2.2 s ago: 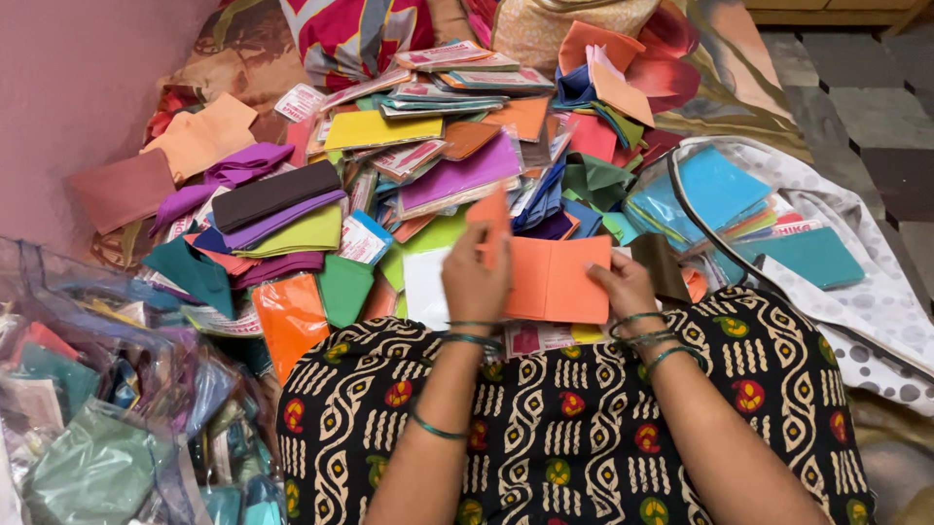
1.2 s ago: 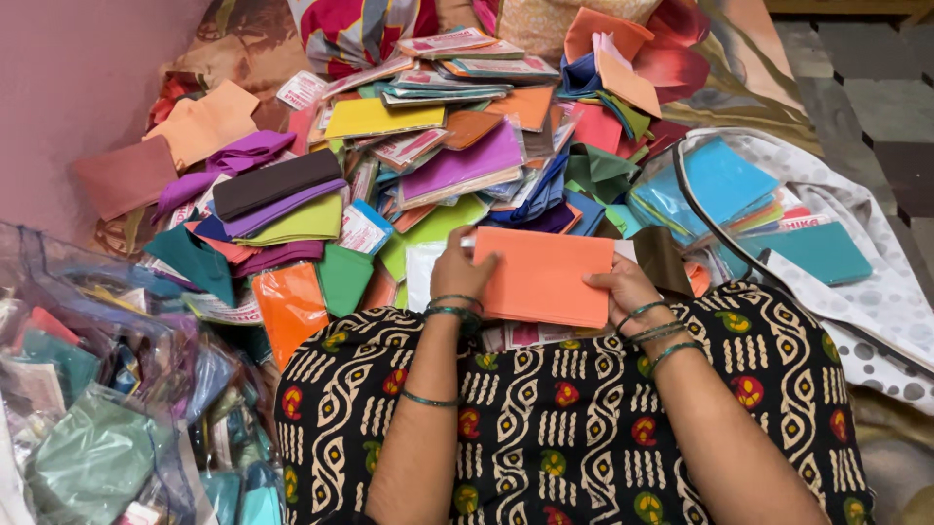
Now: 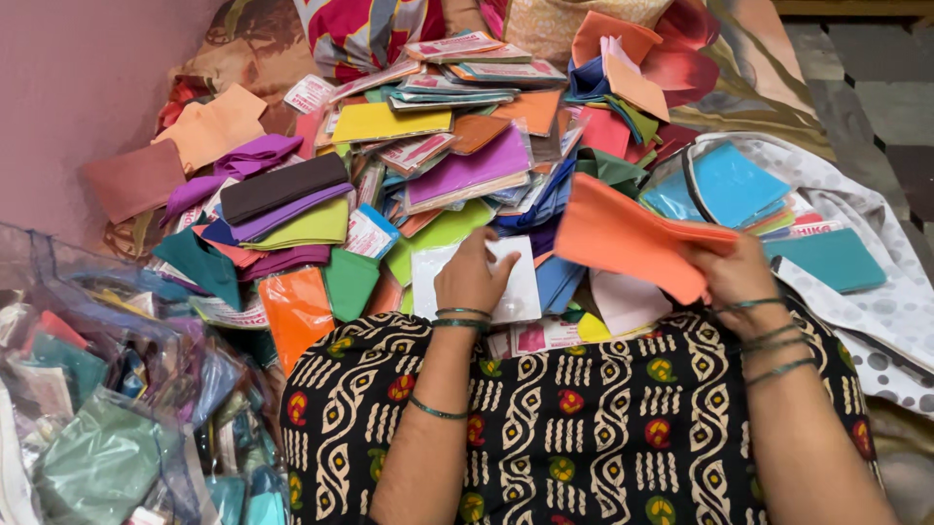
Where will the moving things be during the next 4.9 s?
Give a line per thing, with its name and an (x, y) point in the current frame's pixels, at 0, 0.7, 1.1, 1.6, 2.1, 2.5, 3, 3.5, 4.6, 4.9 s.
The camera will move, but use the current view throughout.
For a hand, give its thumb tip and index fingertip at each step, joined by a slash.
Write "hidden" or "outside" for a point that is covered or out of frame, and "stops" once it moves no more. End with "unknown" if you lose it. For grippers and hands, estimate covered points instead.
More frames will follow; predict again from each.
salmon orange folded cloth: (636, 241) (623, 248) (612, 253) (592, 285) (587, 297) (593, 269) (556, 275) (534, 289) (546, 275) (521, 267)
clear plastic sleeve with white printed label: (473, 281) (509, 268) (500, 270) (492, 266) (507, 259) (527, 253) (539, 267) (535, 289) (546, 278) (519, 270)
pale pink folded cloth: (628, 300) (628, 300) (628, 300) (628, 300) (628, 300) (628, 300) (628, 300) (628, 300) (628, 300) (608, 281)
left hand: (524, 257)/(493, 240) (542, 293)/(517, 260) (515, 266)/(513, 266) (520, 261)/(515, 258) (524, 256)/(518, 253) (550, 270)/(546, 263) (562, 272)/(557, 267) (574, 284)/(568, 279) (525, 252)/(520, 234) (499, 257)/(476, 222)
right hand: (681, 249)/(674, 239) (660, 260)/(657, 242) (654, 260)/(651, 249) (632, 282)/(620, 272) (627, 290)/(611, 289) (631, 275)/(623, 266) (601, 281)/(594, 269) (593, 280)/(591, 279) (597, 267)/(579, 285) (587, 324)/(609, 262)

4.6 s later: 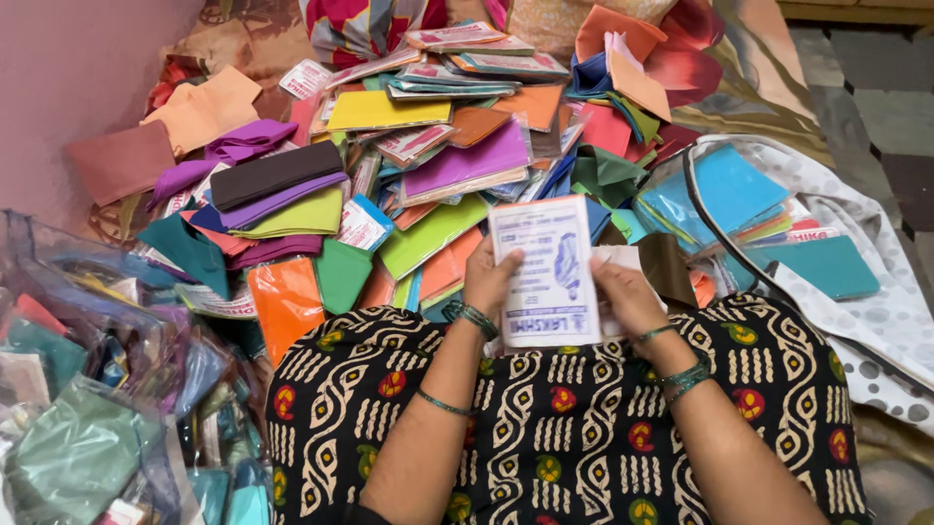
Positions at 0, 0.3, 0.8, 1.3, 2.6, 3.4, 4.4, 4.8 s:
salmon orange folded cloth: (541, 271) (516, 262) (537, 275) (561, 282) (519, 290) (508, 279) (544, 275) (620, 215)
clear plastic sleeve with white printed label: (544, 273) (516, 264) (538, 276) (561, 285) (519, 290) (508, 279) (543, 281) (617, 219)
pale pink folded cloth: (619, 260) (607, 276) (627, 244) (563, 242) (541, 285) (559, 268) (573, 259) (573, 259)
left hand: (521, 247)/(517, 229) (494, 252)/(472, 216) (516, 269)/(514, 247) (536, 263)/(547, 245) (532, 275)/(561, 270) (535, 270)/(558, 259) (501, 217)/(505, 222) (550, 250)/(549, 218)
right hand: (593, 264)/(574, 282) (580, 321)/(605, 259) (635, 264)/(632, 238) (596, 278)/(567, 244) (501, 362)/(503, 309) (568, 289)/(552, 242) (563, 288)/(554, 287) (634, 240)/(624, 229)

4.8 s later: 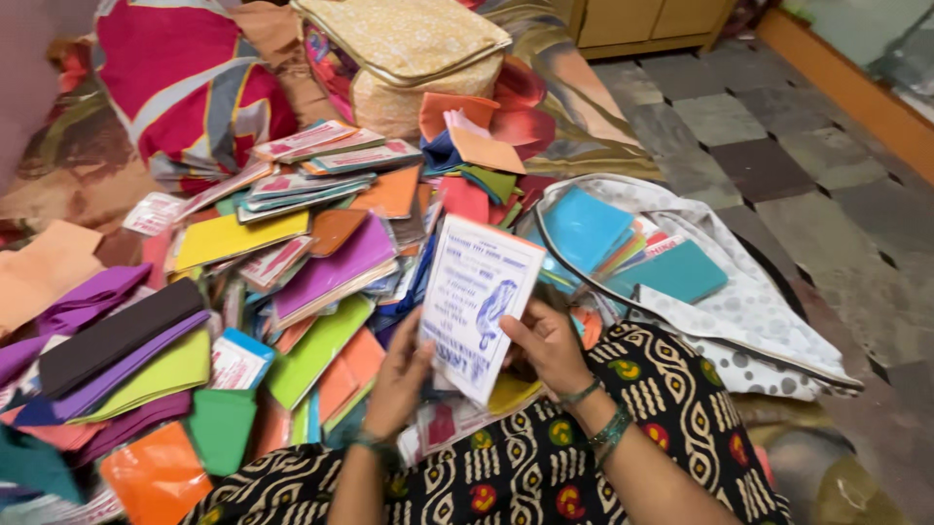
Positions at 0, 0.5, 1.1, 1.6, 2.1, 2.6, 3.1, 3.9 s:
salmon orange folded cloth: (480, 303) (455, 325) (463, 290) (631, 212) (581, 237) (559, 254) stops
clear plastic sleeve with white printed label: (479, 308) (455, 325) (463, 290) (631, 212) (581, 237) (559, 254) stops
lime green cloth in plastic packet: (320, 350) (320, 350) (320, 350) (320, 350) (320, 350) (309, 349) (322, 348) (449, 351)
left hand: (432, 346)/(425, 311) (443, 367)/(464, 374) (429, 335)/(423, 323) (334, 329)/(345, 317) (359, 327)/(363, 322) (388, 346)/(350, 332) (363, 339)/(358, 331) (347, 338)/(339, 318)
right hand: (504, 320)/(495, 308) (490, 337)/(481, 330) (498, 333)/(492, 315) (643, 227)/(652, 212) (581, 254)/(604, 243) (500, 293)/(497, 282) (464, 335)/(457, 326) (474, 351)/(461, 334)

